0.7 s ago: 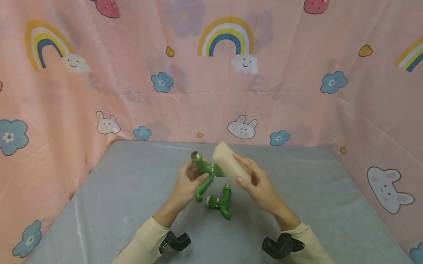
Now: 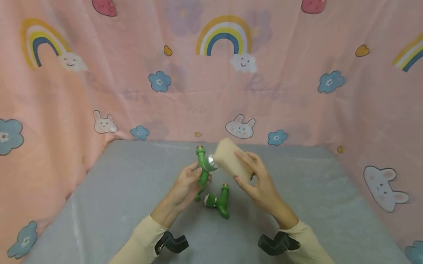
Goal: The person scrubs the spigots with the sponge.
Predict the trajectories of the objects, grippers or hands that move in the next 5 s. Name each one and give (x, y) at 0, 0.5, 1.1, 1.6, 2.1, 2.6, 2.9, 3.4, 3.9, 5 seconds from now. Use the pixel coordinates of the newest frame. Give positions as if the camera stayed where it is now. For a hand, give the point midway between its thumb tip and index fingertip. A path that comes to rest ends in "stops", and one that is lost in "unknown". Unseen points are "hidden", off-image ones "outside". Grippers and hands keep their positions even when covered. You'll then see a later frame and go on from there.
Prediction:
green spigot: (205, 164) (200, 163) (208, 171) (207, 170) (209, 176) (212, 177) (212, 172) (199, 163) (200, 163) (214, 174)
beige sponge: (233, 160) (232, 162) (235, 171) (234, 171) (229, 161) (231, 162) (251, 151) (244, 156) (235, 165) (234, 160)
right hand: (241, 164) (240, 167) (243, 171) (241, 172) (238, 167) (243, 164) (256, 154) (248, 159) (241, 165) (242, 164)

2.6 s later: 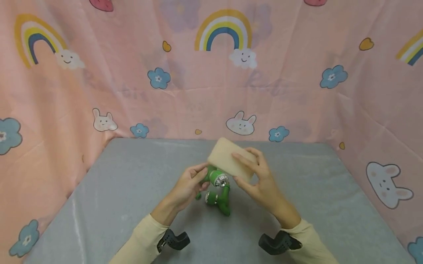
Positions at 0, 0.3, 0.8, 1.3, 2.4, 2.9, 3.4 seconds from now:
green spigot: (213, 175) (212, 170) (200, 161) (201, 161) (214, 172) (210, 169) (173, 161)
beige sponge: (232, 160) (252, 149) (245, 154) (236, 163) (235, 158) (242, 156) (248, 169)
left hand: (218, 165) (218, 168) (208, 160) (208, 160) (213, 164) (210, 163) (174, 156)
right hand: (244, 162) (257, 152) (250, 156) (242, 163) (243, 161) (249, 158) (257, 167)

